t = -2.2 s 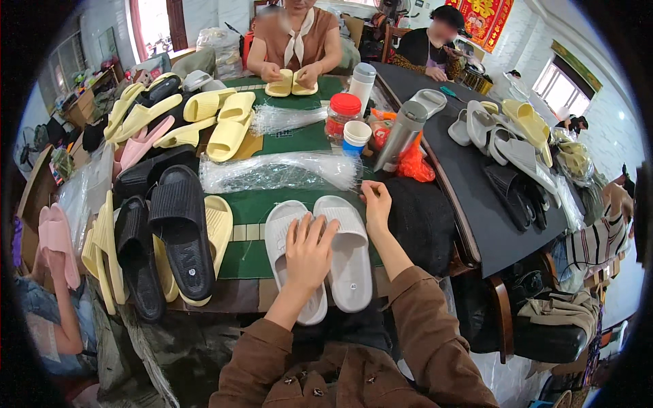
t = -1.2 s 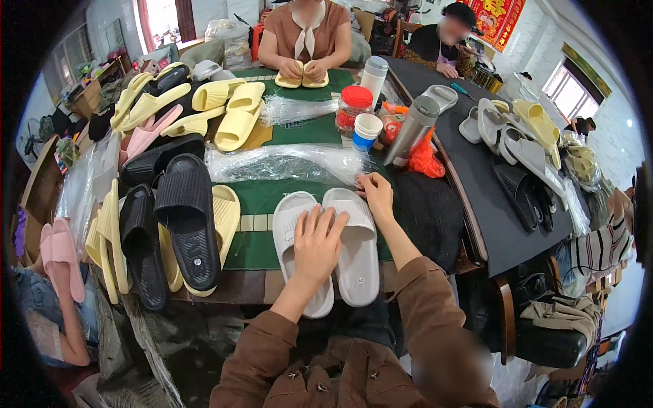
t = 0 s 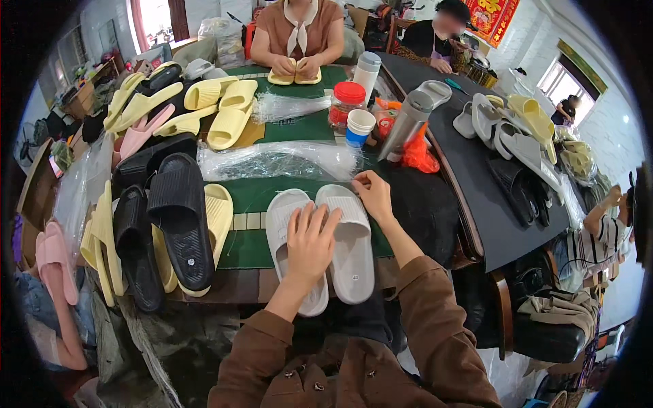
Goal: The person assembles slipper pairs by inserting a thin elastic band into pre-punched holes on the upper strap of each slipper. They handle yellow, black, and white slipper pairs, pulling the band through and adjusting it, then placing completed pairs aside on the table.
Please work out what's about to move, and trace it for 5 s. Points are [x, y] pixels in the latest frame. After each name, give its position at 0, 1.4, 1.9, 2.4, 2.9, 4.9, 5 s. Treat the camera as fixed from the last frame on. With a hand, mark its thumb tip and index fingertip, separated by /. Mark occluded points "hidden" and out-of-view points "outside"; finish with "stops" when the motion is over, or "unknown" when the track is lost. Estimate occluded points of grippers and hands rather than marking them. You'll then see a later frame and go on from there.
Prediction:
thin clear plastic tie: [353, 181] [359, 268] [363, 239] [371, 264] [349, 299] [336, 242] [336, 242]
left hand: [328, 233]/[338, 211] [292, 222]/[307, 213] [304, 245]/[319, 241] [306, 264]/[323, 265] [341, 315]/[351, 323] [319, 270]/[305, 243] [321, 269]/[305, 242]
right hand: [355, 182]/[357, 180] [364, 263]/[369, 261] [377, 252]/[362, 237] [377, 259]/[359, 251] [349, 273]/[327, 273] [351, 251]/[352, 239] [350, 250]/[351, 238]

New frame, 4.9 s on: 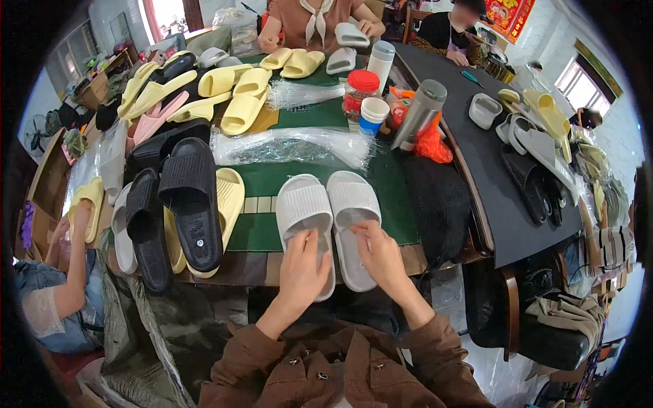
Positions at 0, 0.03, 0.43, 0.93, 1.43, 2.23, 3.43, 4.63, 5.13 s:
thin clear plastic tie: [345, 228] [345, 228] hidden hidden hidden hidden [335, 171] [325, 170] [325, 172]
left hand: [327, 255]/[314, 228] [329, 254]/[314, 227] [341, 252]/[311, 213] [346, 235]/[322, 214] [341, 227]/[323, 219] [343, 222]/[327, 224] [330, 243]/[319, 230] [321, 168]/[322, 168] [322, 168]/[322, 170]
right hand: [360, 237]/[361, 226] [359, 237]/[360, 224] [346, 229]/[349, 219] [343, 222]/[345, 213] [343, 220]/[342, 221] [329, 170]/[335, 165] [340, 160]/[335, 165] [334, 166]/[329, 163] [334, 169]/[330, 166]

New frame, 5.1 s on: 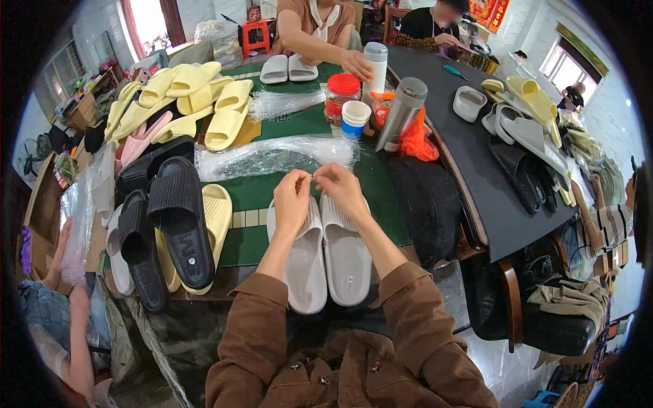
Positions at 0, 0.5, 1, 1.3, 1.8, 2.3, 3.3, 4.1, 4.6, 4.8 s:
left hand: [308, 177]/[308, 178] [311, 180]/[310, 181] [310, 182]/[310, 180] [311, 182]/[309, 173] [312, 184]/[312, 182] [310, 181]/[310, 179] [300, 186]/[294, 160] [300, 183]/[297, 164] [298, 181]/[299, 163] [305, 177]/[309, 163]
right hand: [320, 177]/[316, 174] [320, 179]/[315, 175] [319, 179]/[314, 172] [318, 181]/[316, 173] [320, 176]/[321, 170] [317, 178]/[314, 174] [338, 162]/[334, 157] [377, 162]/[373, 160] [368, 157]/[363, 158] [363, 157]/[358, 158]

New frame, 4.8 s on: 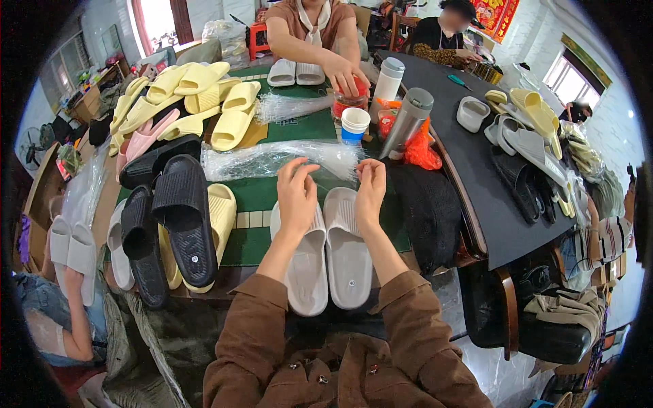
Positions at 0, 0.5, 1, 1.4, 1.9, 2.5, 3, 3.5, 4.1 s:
thin clear plastic tie: [356, 167] [354, 169] [348, 171] [349, 179] [431, 188] hidden hidden hidden hidden
black slipper: [516, 186] [516, 186] [516, 186] [516, 186] [516, 186] [497, 174] [486, 174] [478, 209] [489, 207]
left hand: [311, 181]/[315, 167] [345, 222]/[337, 198] stops
right hand: [368, 164]/[363, 164] [367, 166]/[362, 164] [361, 166]/[356, 162] [364, 176]/[358, 175] [469, 202]/[463, 198] [504, 185]/[509, 179] [490, 186]/[491, 186] [481, 217]/[491, 222] [509, 212]/[508, 210]

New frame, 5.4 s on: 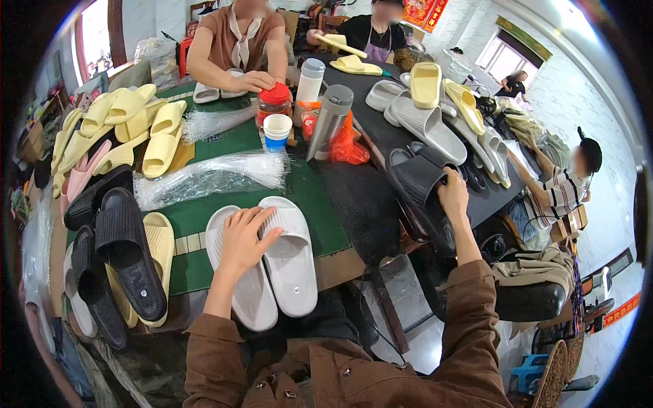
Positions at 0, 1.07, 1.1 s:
right hand: [442, 180]/[446, 166] [492, 203]/[485, 192] [495, 203]/[488, 190]

